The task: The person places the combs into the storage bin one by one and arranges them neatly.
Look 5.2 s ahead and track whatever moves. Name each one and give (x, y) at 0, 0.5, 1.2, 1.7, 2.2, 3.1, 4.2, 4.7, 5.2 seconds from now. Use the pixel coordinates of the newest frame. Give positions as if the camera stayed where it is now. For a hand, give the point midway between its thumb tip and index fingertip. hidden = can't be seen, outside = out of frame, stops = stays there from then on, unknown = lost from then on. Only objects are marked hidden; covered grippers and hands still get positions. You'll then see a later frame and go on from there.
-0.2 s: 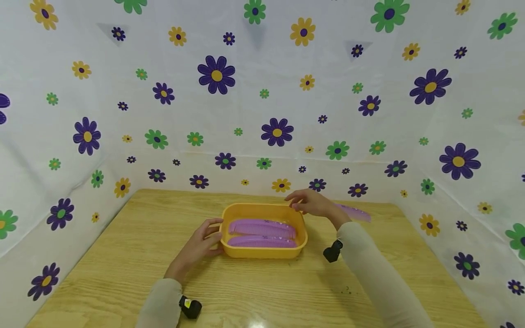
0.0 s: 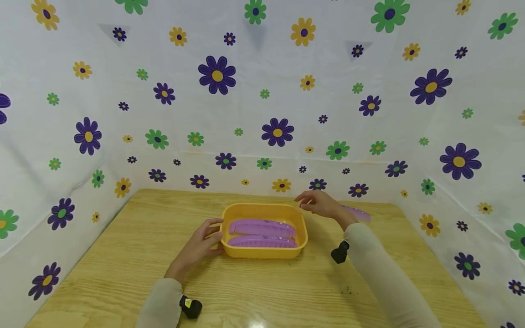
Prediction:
purple plastic comb: (347, 210) (347, 210) (341, 210) (340, 209) (340, 212) (339, 214) (334, 208) (331, 205) (324, 203)
right hand: (298, 203) (318, 203) (333, 203) (335, 206) (334, 211) (334, 211) (334, 201) (331, 199) (326, 198)

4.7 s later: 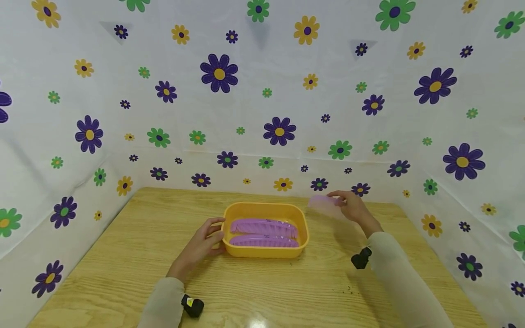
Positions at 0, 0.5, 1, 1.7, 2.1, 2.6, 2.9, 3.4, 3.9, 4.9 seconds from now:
purple plastic comb: (333, 205) (326, 203) (312, 201) (288, 210) (279, 214) (265, 223) (260, 229) (259, 234) (259, 236) (258, 239)
right hand: (333, 199) (328, 197) (314, 197) (291, 204) (281, 209) (267, 215) (261, 218) (259, 226) (257, 228) (258, 232)

